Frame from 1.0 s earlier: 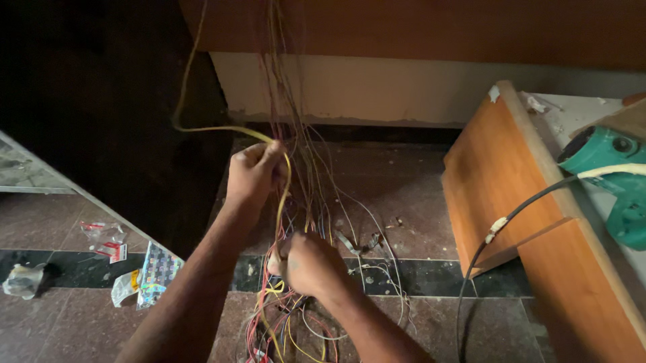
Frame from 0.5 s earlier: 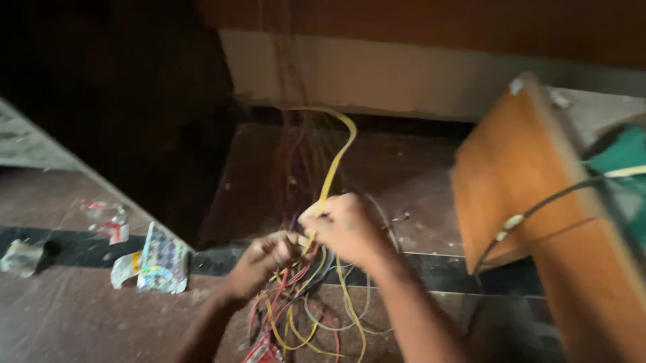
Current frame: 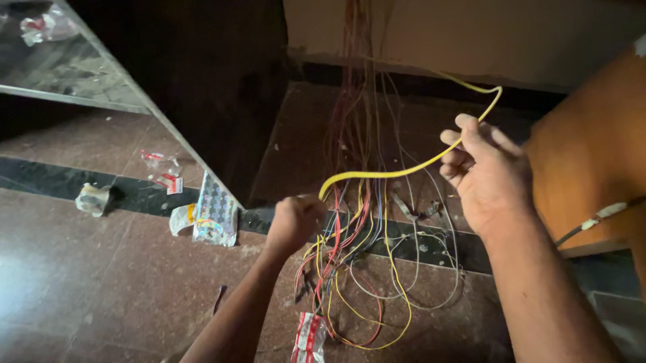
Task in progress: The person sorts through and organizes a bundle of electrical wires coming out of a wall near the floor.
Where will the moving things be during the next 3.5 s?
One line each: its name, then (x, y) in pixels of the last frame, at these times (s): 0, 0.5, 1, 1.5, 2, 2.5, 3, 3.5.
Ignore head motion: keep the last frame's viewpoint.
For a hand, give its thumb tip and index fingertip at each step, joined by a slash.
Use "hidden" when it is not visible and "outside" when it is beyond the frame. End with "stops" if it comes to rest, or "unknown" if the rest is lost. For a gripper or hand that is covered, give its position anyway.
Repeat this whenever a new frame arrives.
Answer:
yellow electrical wire: (404, 172) (305, 168) (419, 158) (409, 193) (398, 245) (401, 238) stops
left hand: (320, 212)/(321, 212) (313, 182)/(319, 186) (359, 224)/(371, 239) (334, 238)/(335, 225) (333, 231)/(317, 228) (335, 232)/(321, 228) (336, 235)/(323, 233) (351, 235)/(340, 205)
right hand: (469, 124)/(459, 121) (346, 252)/(351, 239) (411, 177)/(400, 174) (412, 184)/(426, 175) (403, 230)/(418, 198) (405, 237)/(418, 206) (398, 240)/(410, 209) (397, 249)/(405, 218)

